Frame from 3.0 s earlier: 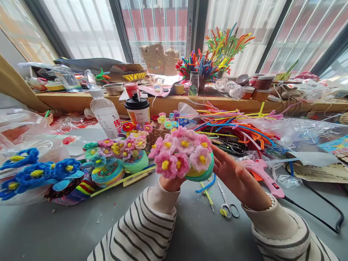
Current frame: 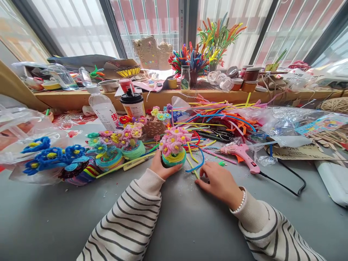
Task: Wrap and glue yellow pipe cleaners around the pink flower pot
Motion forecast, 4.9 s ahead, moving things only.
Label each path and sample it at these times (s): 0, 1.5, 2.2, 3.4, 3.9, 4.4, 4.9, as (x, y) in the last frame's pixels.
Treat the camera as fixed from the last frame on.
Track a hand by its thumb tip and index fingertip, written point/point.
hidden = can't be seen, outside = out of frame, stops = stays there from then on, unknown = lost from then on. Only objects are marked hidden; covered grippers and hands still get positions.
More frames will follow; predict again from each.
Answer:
pink pipe cleaner flower pot: (173, 148) (177, 148) (177, 148) (185, 144) stops
longer yellow pipe cleaner: (192, 167) (192, 167) (190, 154) (193, 159) (186, 152) (186, 152) (191, 160)
left hand: (181, 166)/(168, 145) (182, 164)/(168, 145) (181, 164)/(167, 145) (180, 164)/(186, 161) (174, 158)/(183, 157) (173, 158)/(182, 156) (179, 169)/(182, 165)
right hand: (199, 180)/(202, 178) (232, 131)/(230, 133) (193, 159)/(194, 159) (205, 159)/(203, 161) (197, 151)/(196, 150) (198, 150)/(197, 150) (212, 175)/(217, 174)

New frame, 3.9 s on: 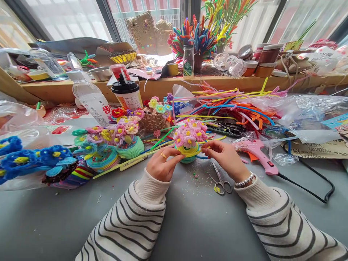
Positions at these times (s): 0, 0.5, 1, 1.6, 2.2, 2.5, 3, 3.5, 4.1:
longer yellow pipe cleaner: (191, 154) (191, 153) (198, 164) (198, 167) (211, 167) (216, 169) (212, 167) (216, 173) hidden
small silver scissors: (221, 182) (221, 182) (221, 182) (233, 184) (228, 196) (222, 190) (220, 188) (223, 187) (221, 185)
left hand: (176, 158)/(187, 157) (175, 158)/(185, 156) (182, 171)/(186, 167) (182, 174)/(186, 170) (194, 174)/(198, 170) (197, 176)/(202, 172) (200, 174)/(202, 169) (200, 178)/(208, 177) (196, 172)/(203, 172)
right hand: (203, 149)/(201, 148) (205, 149)/(202, 147) (221, 178)/(226, 176) (240, 190)/(241, 195) (221, 202)/(227, 203) (219, 202)/(227, 211) (215, 194)/(226, 207) (227, 205)/(230, 216) (218, 189)/(233, 205)

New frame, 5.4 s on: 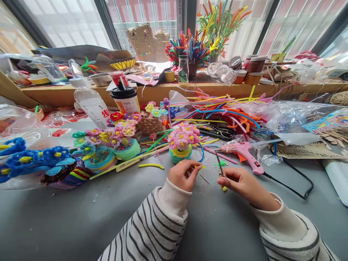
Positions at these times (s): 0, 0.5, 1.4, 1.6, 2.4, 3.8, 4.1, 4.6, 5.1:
short yellow pipe cleaner piece: (202, 167) (192, 174) (186, 158) (186, 157) (183, 156) (188, 170) (186, 161) (185, 154) (184, 154)
small silver scissors: (221, 170) (220, 169) hidden hidden (218, 163) stops
left hand: (200, 168)/(201, 167) (188, 173)/(191, 169) (182, 159)/(182, 161) (181, 159)/(181, 157) (184, 175)/(188, 164) (186, 172)/(187, 171) (180, 162)/(184, 160) (180, 165)/(184, 157) (185, 173)/(189, 161)
right hand: (217, 179)/(224, 188) (226, 167)/(228, 169) (191, 157)/(190, 158) (191, 154)/(191, 156) (191, 153)/(191, 156) (191, 168)/(192, 169) (191, 159)/(192, 160) (190, 154)/(190, 155) (188, 154)/(189, 155)

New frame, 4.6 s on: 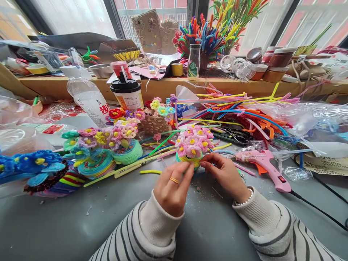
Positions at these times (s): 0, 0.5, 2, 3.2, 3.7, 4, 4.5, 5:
short yellow pipe cleaner piece: (196, 164) (194, 163) (193, 162) (194, 162) (194, 163) (188, 161) (181, 164) (164, 180)
pink hot glue gun: (264, 160) (264, 160) (264, 160) (264, 160) (264, 160) (262, 158) (278, 155) (247, 166)
left hand: (190, 177)/(196, 167) (196, 187)/(201, 173) (194, 186)/(201, 174) (197, 175)/(202, 168) (194, 173)/(201, 171) (185, 170)/(189, 159) (179, 168)/(176, 156) (164, 164)/(152, 155)
right hand: (201, 163)/(201, 163) (200, 163)/(200, 163) (200, 162)/(199, 155) (203, 160)/(199, 155) (268, 169)/(278, 164) (252, 164)/(263, 163) (264, 162)/(276, 161) (233, 175)/(247, 175)

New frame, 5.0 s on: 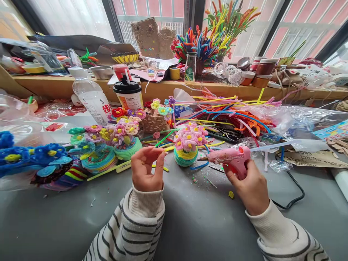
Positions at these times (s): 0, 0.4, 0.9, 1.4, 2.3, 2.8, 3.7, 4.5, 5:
short yellow pipe cleaner piece: (165, 169) (178, 165) (181, 168) (182, 170) stops
pink hot glue gun: (237, 157) (227, 158) (226, 159) (227, 159) (231, 159) (233, 159) (236, 157) (228, 160) (228, 159)
left hand: (166, 155)/(155, 147) (173, 159)/(175, 157) (177, 161)/(179, 159) (178, 163)/(181, 156) stops
right hand: (226, 166)/(238, 166) (217, 167)/(230, 165) (216, 167)/(228, 163) (216, 168)/(229, 165) (221, 168)/(234, 167) (224, 168)/(235, 166) (226, 165)/(238, 164) (216, 168)/(230, 165) (216, 168)/(229, 164)

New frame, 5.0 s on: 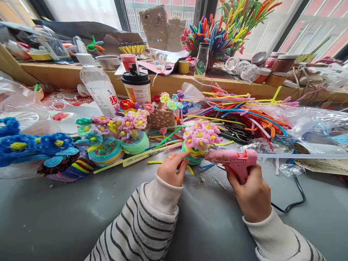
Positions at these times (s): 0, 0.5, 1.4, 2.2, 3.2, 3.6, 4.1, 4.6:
short yellow pipe cleaner piece: (190, 170) (190, 169) (191, 169) (192, 158) (203, 166) (202, 158) (199, 158) (198, 156)
pink hot glue gun: (241, 160) (243, 160) (283, 153) (282, 165) stops
left hand: (186, 161)/(190, 153) (187, 161)/(190, 153) (187, 161)/(189, 153) (188, 160)/(184, 150) (194, 167)/(197, 165) (194, 159)/(198, 158) (192, 168)/(200, 162) (195, 174)/(202, 165)
right hand: (227, 168)/(240, 165) (229, 168)/(243, 164) (264, 161)/(279, 165) (232, 169)/(228, 153) (213, 170)/(208, 168) (208, 158)/(208, 161) stops

